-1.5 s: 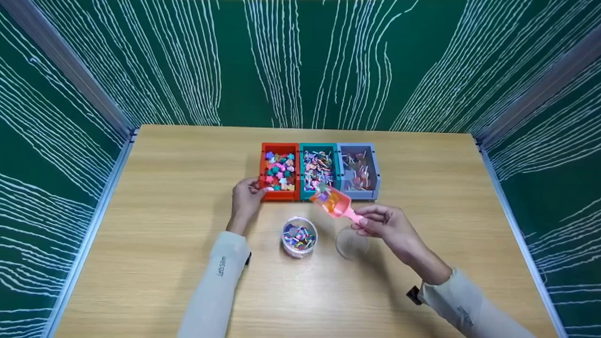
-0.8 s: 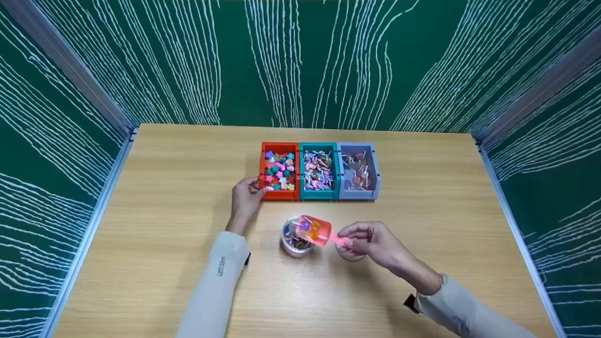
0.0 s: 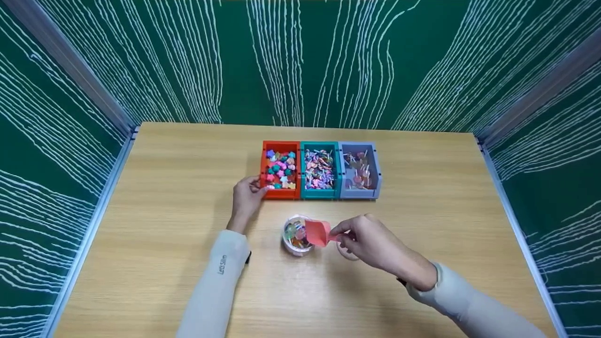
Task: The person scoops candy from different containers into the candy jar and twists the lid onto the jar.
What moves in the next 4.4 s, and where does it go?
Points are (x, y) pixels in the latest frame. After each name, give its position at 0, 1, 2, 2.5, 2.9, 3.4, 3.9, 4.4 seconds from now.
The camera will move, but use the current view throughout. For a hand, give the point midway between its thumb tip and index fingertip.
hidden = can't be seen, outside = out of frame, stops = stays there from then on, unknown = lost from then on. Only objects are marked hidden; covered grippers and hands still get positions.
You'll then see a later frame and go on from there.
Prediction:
pink plastic scoop: (321, 234) (362, 187) (302, 188) (287, 186) (280, 182) (281, 174) (280, 171) (284, 169)
right hand: (349, 237) (393, 192) (329, 188) (309, 182) (301, 179) (293, 173) (294, 175) (301, 171)

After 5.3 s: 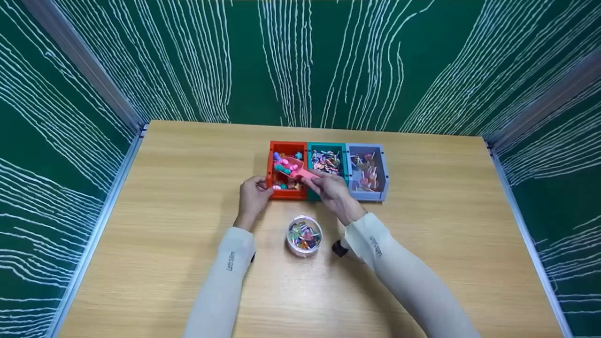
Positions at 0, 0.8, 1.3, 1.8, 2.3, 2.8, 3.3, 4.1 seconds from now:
pink plastic scoop: (296, 169) (306, 165) (316, 193) (330, 226) (327, 232) (339, 210) (342, 183) hidden
right hand: (323, 173) (339, 172) (354, 195) (365, 225) (361, 231) (375, 210) (374, 182) (349, 165)

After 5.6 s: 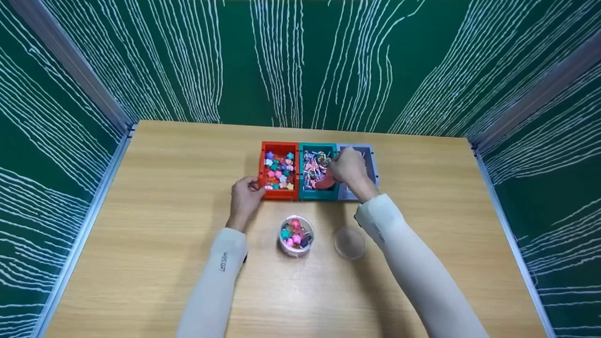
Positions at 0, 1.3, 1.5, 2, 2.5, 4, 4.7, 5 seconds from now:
pink plastic scoop: (326, 181) (323, 180) (325, 181) (317, 181) (318, 181) (317, 176) stops
right hand: (344, 167) (347, 185) (347, 185) (335, 182) stops

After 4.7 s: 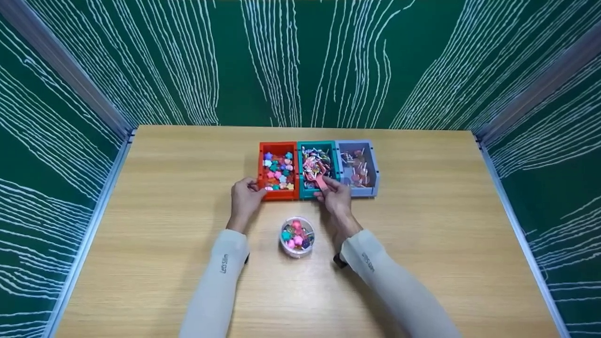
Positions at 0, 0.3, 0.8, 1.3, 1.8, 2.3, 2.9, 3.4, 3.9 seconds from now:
pink plastic scoop: (317, 175) (316, 174) (317, 170) (318, 170) (317, 169) (319, 171) (327, 176) (327, 202) (325, 230)
right hand: (335, 180) (334, 179) (336, 178) (339, 180) (336, 177) (340, 180) (351, 184) (356, 209) (359, 228)

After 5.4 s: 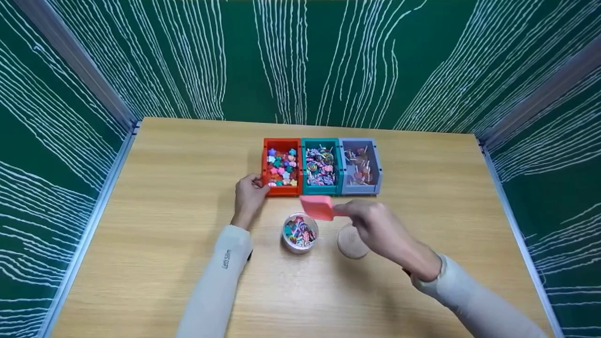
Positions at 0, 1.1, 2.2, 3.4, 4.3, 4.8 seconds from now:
pink plastic scoop: (321, 208) (369, 194) (357, 175) (353, 176) stops
right hand: (352, 212) (396, 206) (376, 188) (367, 192) (384, 202) (386, 213)

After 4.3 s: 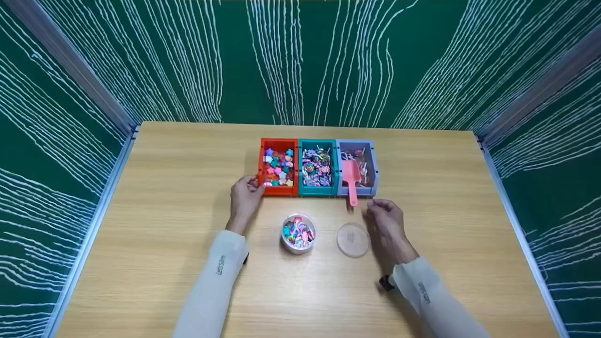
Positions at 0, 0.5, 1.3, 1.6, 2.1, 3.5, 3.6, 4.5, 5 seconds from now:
left hand: (274, 179) (269, 186) (283, 210) (288, 220) (302, 228) (309, 231) (309, 231) (311, 231) (316, 234)
right hand: (382, 201) (384, 212) (378, 227) (371, 231) (362, 238) (356, 237) (357, 236) (363, 233) (362, 232)

